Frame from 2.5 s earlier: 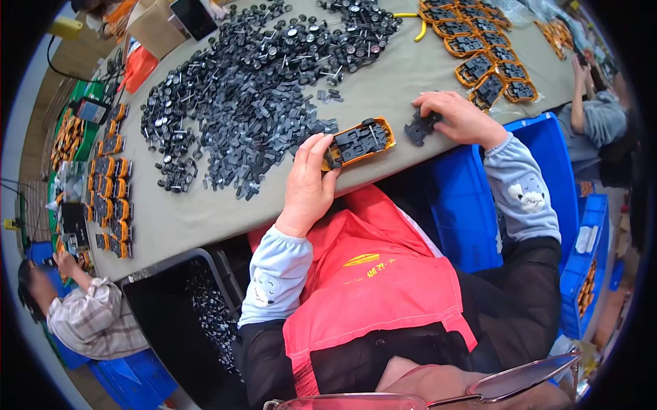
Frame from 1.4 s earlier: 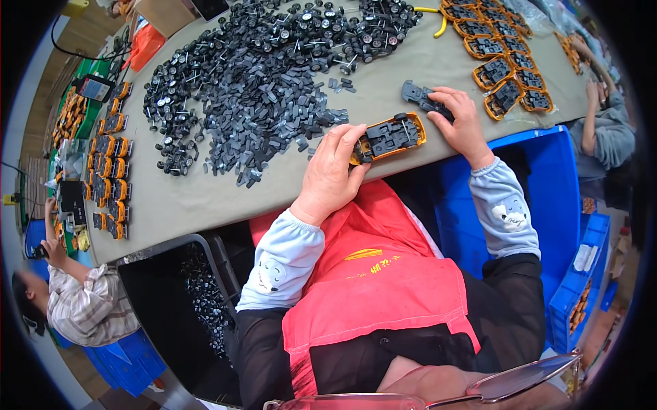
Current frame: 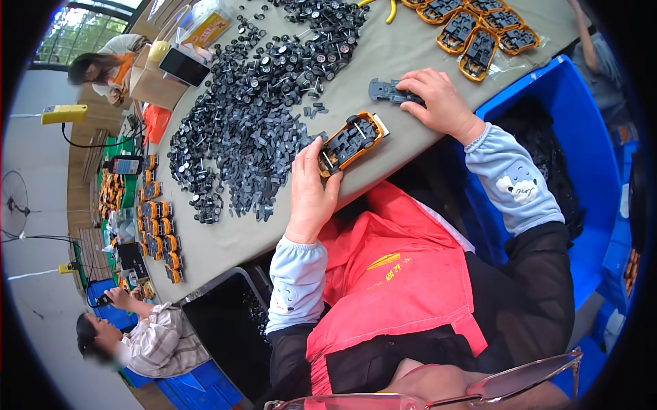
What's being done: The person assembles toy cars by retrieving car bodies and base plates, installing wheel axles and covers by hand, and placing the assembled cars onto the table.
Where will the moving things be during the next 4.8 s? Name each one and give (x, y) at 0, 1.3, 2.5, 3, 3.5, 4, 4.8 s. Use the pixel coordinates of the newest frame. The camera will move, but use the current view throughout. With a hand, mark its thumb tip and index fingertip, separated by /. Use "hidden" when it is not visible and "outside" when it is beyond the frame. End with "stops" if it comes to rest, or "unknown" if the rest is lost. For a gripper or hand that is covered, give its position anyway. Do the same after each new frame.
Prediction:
orange toy car body: (351, 143) (308, 148) (352, 140) (350, 141) (348, 139) stops
dark gray base plate: (395, 92) (394, 87) (397, 84) (400, 84) (405, 83) (404, 82) (380, 76)
left hand: (340, 174)/(322, 141) (305, 156)/(320, 150) (321, 186)/(309, 167) (302, 201)/(295, 191) (343, 168)/(331, 134) (332, 178)/(329, 166) (323, 176)/(327, 162)
right hand: (407, 106)/(403, 88) (404, 100)/(400, 83) (413, 99)/(404, 76) (382, 151)/(352, 119) (423, 95)/(415, 74) (422, 95)/(413, 75) (399, 86)/(388, 70)

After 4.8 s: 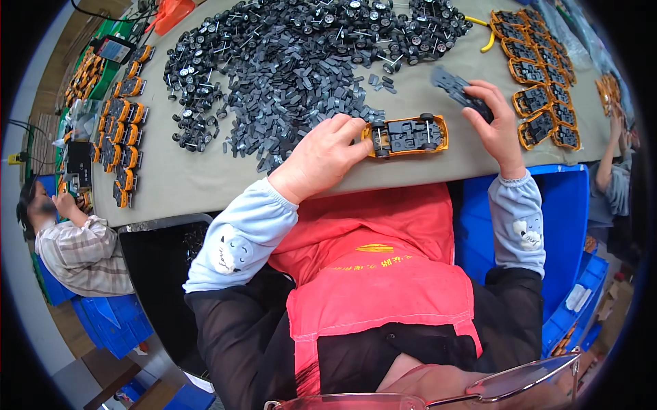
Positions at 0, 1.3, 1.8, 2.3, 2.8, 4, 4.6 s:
orange toy car body: (407, 136) (403, 135) (397, 141) (392, 141) (409, 137) (410, 130) (140, 210)
dark gray base plate: (461, 92) (468, 102) (432, 122) (395, 137) (408, 133) (400, 122) (147, 197)
left hand: (356, 153)/(370, 141) (352, 153)/(360, 126) (368, 159)/(371, 115) (372, 160)/(375, 113) (387, 153)/(392, 139) (370, 144)/(374, 99) (144, 201)/(150, 188)
right hand: (470, 111)/(470, 91) (479, 122)/(484, 97) (461, 145)/(453, 120) (424, 151)/(409, 132) (425, 153)/(420, 115) (424, 125)/(419, 115) (459, 117)/(455, 113)

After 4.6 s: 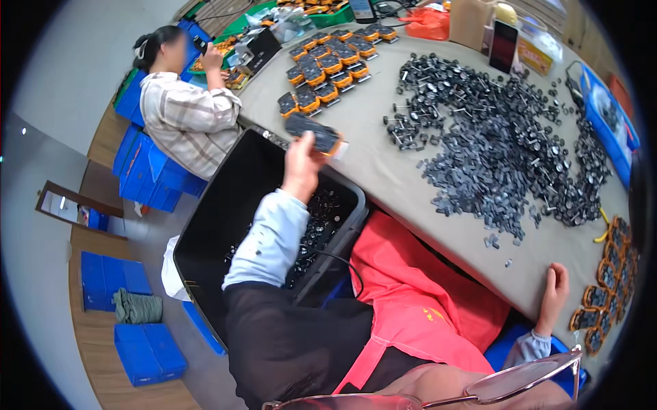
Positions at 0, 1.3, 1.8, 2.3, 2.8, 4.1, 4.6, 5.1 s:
orange toy car body: (315, 136) (264, 113) (287, 95) stops
orange toy car body: (584, 319) hidden (579, 315) (550, 285) (535, 277) (522, 270) stops
orange toy car body: (595, 297) hidden (593, 293) (575, 255) stops
wheel axle with black wheels: hidden hidden hidden hidden hidden hidden (551, 190) (585, 223)
left hand: (311, 132)/(322, 128) (252, 107)/(260, 107) (332, 128)/(332, 118) (504, 258)/(510, 259) (497, 260)/(499, 259) (481, 269)/(489, 268) (421, 141)/(431, 136) (430, 116)/(433, 111)
right hand: (553, 272)/(552, 267) (550, 258)/(550, 254) (586, 296)/(598, 285) (560, 258)/(572, 251) (531, 296)/(545, 272) (547, 232)/(545, 224) (551, 202)/(553, 198) (588, 222)/(586, 221)

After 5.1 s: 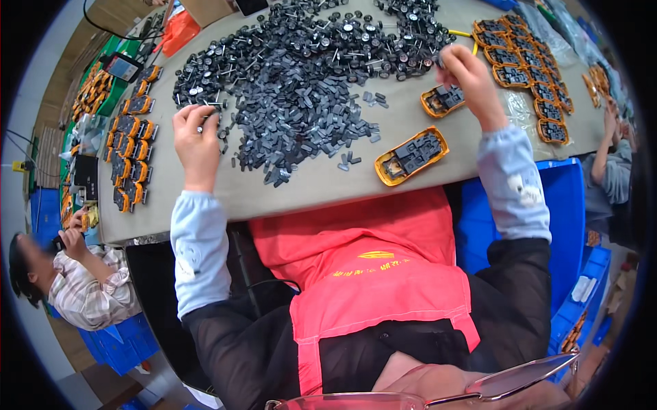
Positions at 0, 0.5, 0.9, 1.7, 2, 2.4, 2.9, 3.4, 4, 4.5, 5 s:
orange toy car body: (412, 156) (408, 158) (405, 160) (395, 163) (381, 156) (381, 158) (386, 159) (391, 157) (377, 166) (401, 161) (372, 147)
wheel axle with black wheels: (205, 125) (379, 169) (384, 167) (363, 165) (356, 164) (357, 167) hidden hidden hidden hidden hidden
wheel axle with black wheels: (441, 61) (446, 134) (444, 139) (400, 149) (386, 152) (386, 154) hidden hidden hidden hidden hidden
dark gray base plate: hidden hidden hidden hidden hidden hidden (487, 139) (475, 142) (375, 163) (402, 157) (372, 145)
left hand: (213, 115)/(211, 109) (383, 187)/(386, 159) (379, 185)/(385, 152) (364, 185)/(372, 151) (354, 180)/(359, 147) (353, 185)/(360, 152) (359, 182)/(362, 150) (367, 179)/(369, 143) (372, 181)/(369, 133) (391, 177)/(392, 159) (359, 184)/(345, 168)
right hand: (445, 58)/(441, 59) (453, 146)/(453, 143) (450, 156)/(452, 149) (500, 158)/(511, 130) (522, 219)/(523, 216) (493, 194)/(499, 193) (482, 158)/(490, 147) (478, 155)/(479, 139) (392, 179)/(383, 158) (416, 175)/(409, 132) (398, 146)/(393, 135)

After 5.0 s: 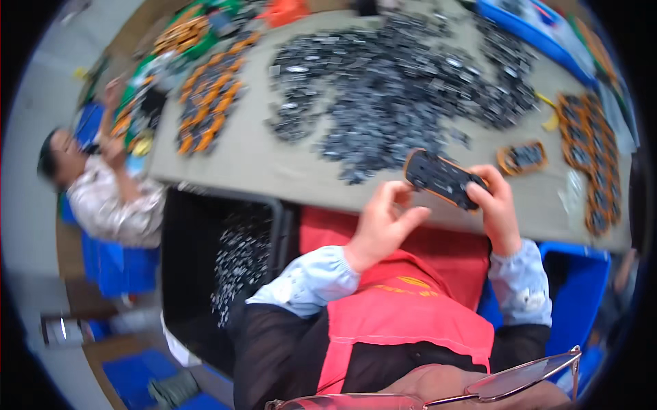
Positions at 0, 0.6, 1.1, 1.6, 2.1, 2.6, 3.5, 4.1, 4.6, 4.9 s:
orange toy car body: (445, 180) (192, 177) (187, 156) (185, 145) stops
orange toy car body: (521, 158) (521, 158) (521, 158) (511, 168) (477, 197) (465, 197) (450, 201) (459, 199) stops
dark gray base plate: (445, 178) (192, 174) hidden hidden hidden hidden hidden hidden hidden hidden
wheel axle with black wheels: hidden hidden hidden hidden hidden hidden hidden (288, 111) (337, 114) (433, 188)
wheel axle with black wheels: hidden hidden hidden hidden hidden hidden hidden hidden (523, 158) (520, 179)
left hand: (423, 211)/(415, 191) (189, 171)/(197, 173) (180, 147)/(188, 151) (264, 141)/(265, 136) (424, 188)/(425, 186) (429, 193)/(442, 192) (414, 219)/(416, 216) (305, 128)/(308, 123) (339, 123)/(340, 114) (426, 205)/(431, 190)
right hand: (467, 187)/(465, 176) (538, 181)/(534, 177) (542, 179)/(541, 168) (526, 184)/(518, 150) (482, 220)/(487, 178) (475, 216)/(469, 175) (467, 219)/(455, 185) (476, 109)/(476, 107) (530, 168)/(531, 166) (522, 198)/(524, 188)

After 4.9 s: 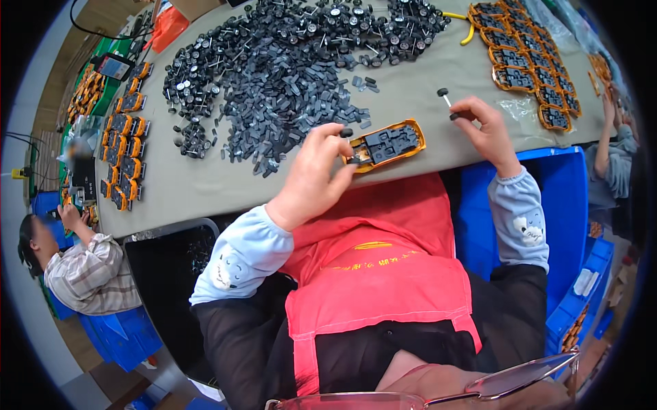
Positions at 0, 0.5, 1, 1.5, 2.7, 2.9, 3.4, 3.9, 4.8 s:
orange toy car body: (386, 146) (384, 147) (384, 147) (377, 150) (358, 142) (354, 143) (358, 145) (381, 146) (385, 147)
wheel axle with black wheels: (350, 147) (360, 155) (361, 152) hidden (335, 152) (331, 150) (336, 151) (344, 152) (359, 153)
wheel axle with black wheels: (449, 104) (410, 134) (405, 141) hidden (370, 136) (362, 137) (367, 140) (380, 141) (406, 143)
dark gray base plate: hidden hidden hidden hidden hidden hidden (522, 183) (462, 121) (451, 115)
left hand: (350, 166)/(348, 149) (357, 171)/(361, 135) (357, 169)/(365, 132) (350, 170)/(360, 139) (336, 168)/(337, 135) (332, 169)/(333, 135) (333, 172)/(336, 137) (353, 169)/(356, 137) (360, 169)/(359, 128)
right hand: (458, 122)/(456, 112) (428, 153)/(423, 145) (421, 159)/(416, 147) (406, 166)/(386, 139) (547, 171)/(544, 172) (510, 187)/(514, 180) (527, 188)/(528, 183) (476, 138)/(464, 119) (463, 137)/(455, 112)

